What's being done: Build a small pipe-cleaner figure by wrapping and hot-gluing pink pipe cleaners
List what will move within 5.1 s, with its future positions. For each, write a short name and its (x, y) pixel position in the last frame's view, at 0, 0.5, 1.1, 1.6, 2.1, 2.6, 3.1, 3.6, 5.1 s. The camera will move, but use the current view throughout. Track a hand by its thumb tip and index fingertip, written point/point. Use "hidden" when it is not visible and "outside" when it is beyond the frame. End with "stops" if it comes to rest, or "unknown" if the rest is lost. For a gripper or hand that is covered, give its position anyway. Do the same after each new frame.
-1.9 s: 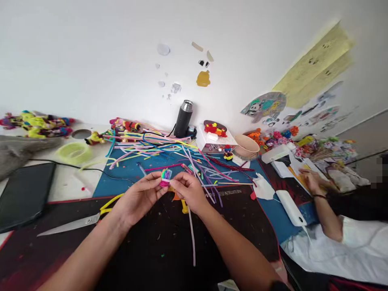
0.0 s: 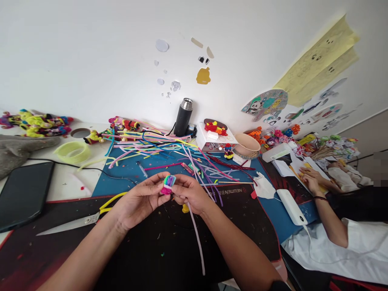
small rainbow and magenta pipe-cleaner figure: (169, 184) (168, 184) (168, 185) (171, 180) (175, 176) (171, 175) (166, 173) (160, 169) (165, 172)
pale pink pipe cleaner: (196, 228) (193, 229) (193, 229) (190, 229) (189, 231) (186, 232) (185, 226) (183, 216) (185, 219)
left hand: (167, 187)/(168, 174) (167, 185)/(168, 173) (167, 184)/(168, 173) (164, 175)/(169, 172) (173, 188)/(168, 177) (168, 183)/(167, 176) (164, 180)/(163, 174) (162, 174)/(157, 171) (163, 173)/(161, 174)
right hand: (171, 188)/(168, 182) (170, 188)/(168, 181) (171, 189)/(168, 182) (173, 185)/(171, 180) (177, 179)/(179, 180) (173, 179)/(174, 180) (169, 177)/(170, 178) (167, 177)/(165, 183) (163, 179)/(163, 187)

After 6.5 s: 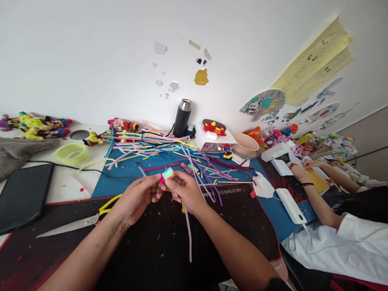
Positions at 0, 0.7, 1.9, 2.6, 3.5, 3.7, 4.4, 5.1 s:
small rainbow and magenta pipe-cleaner figure: (167, 175) (168, 174) (161, 170) (161, 170) (163, 171) stops
pale pink pipe cleaner: (187, 220) (187, 220) (190, 212) (189, 215) (186, 217) stops
left hand: (166, 175)/(166, 186) (167, 183)/(166, 175) (160, 177)/(159, 170) (164, 174)/(159, 171) (165, 174)/(161, 171) stops
right hand: (165, 180)/(165, 178) (168, 177)/(169, 180) (171, 178)/(171, 180) (170, 178)/(173, 184) (166, 178)/(169, 184) stops

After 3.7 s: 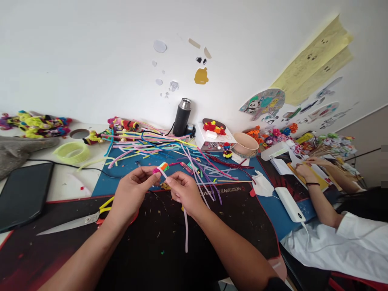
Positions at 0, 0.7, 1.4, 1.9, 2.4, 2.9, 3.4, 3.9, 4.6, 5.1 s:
small rainbow and magenta pipe-cleaner figure: (162, 169) (165, 171) (165, 170) (164, 170) (165, 171) (166, 172) (168, 175) (169, 175) (170, 175) (164, 171)
left hand: (165, 172)/(159, 170) (167, 174)/(163, 172) (166, 174)/(162, 172) (165, 173)/(161, 172) (166, 173)/(162, 173) (165, 174)/(162, 175) (165, 174)/(166, 181) (167, 174)/(163, 185) (172, 183)/(168, 175) (167, 176)/(160, 173)
right hand: (167, 177)/(170, 183) (168, 178)/(172, 184) (167, 178)/(170, 184) (168, 177)/(172, 183) (169, 178)/(171, 184) (167, 177)/(171, 183) (168, 179)/(169, 180) (168, 179)/(169, 175) (170, 176)/(174, 178) (170, 178)/(173, 185)

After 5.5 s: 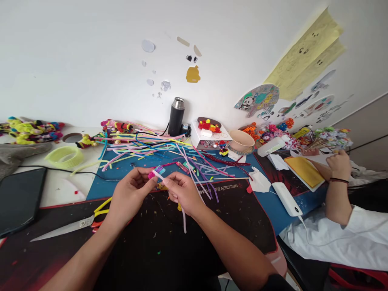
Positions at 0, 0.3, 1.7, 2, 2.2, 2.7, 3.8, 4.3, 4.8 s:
left hand: (162, 175)/(154, 173) (160, 174)/(153, 174) (160, 176)/(158, 180) (159, 176)/(160, 184) (162, 176)/(160, 190) (165, 182)/(162, 175) (161, 178)/(155, 175) stops
right hand: (163, 178)/(167, 184) (164, 177)/(167, 183) (161, 179)/(166, 183) (160, 180)/(161, 177) (162, 179)/(162, 179) (163, 176)/(164, 179) (162, 180)/(164, 187) stops

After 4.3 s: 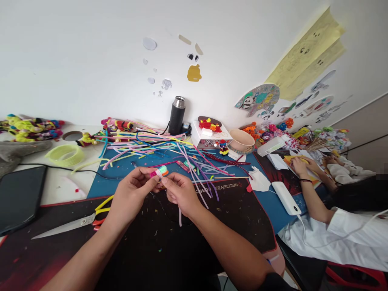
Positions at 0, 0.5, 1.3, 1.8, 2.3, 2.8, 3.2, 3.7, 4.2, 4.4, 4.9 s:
small rainbow and magenta pipe-cleaner figure: (159, 172) (162, 173) (167, 177) (163, 174) (158, 171) (160, 172) (163, 175) (165, 177) (162, 174) (164, 176) (164, 177)
pale pink pipe cleaner: (180, 213) (181, 212) (181, 211) (182, 211) (162, 174) (161, 173) (162, 176) (163, 176) (161, 174) (163, 176) (162, 177)
left hand: (162, 175)/(156, 174) (162, 175)/(159, 175) (168, 177)/(168, 185) (166, 181)/(162, 176) (164, 175)/(157, 171) (165, 175)/(158, 172) (164, 177)/(161, 175) (164, 177)/(164, 180) (162, 175)/(160, 175) (162, 176)/(162, 176) (161, 177)/(162, 181)
right hand: (162, 178)/(164, 186) (162, 178)/(166, 186) (165, 176)/(168, 176) (165, 175)/(167, 177) (167, 176)/(168, 184) (166, 177)/(169, 184) (166, 178)/(169, 186) (166, 178)/(168, 182) (165, 178)/(169, 186) (166, 178)/(170, 185) (164, 180)/(168, 181)

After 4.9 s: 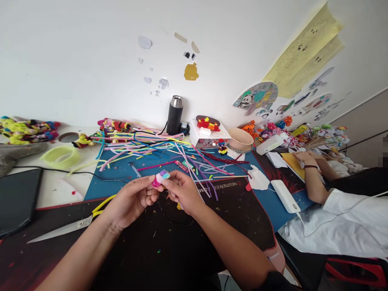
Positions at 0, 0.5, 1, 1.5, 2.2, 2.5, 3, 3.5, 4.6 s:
left hand: (159, 178)/(160, 181) (161, 176)/(161, 182) (168, 184)/(164, 174) (161, 178)/(157, 173) (161, 176)/(156, 172) (162, 177)/(157, 174) (162, 177)/(159, 176) (161, 177)/(161, 181) (160, 174)/(159, 179)

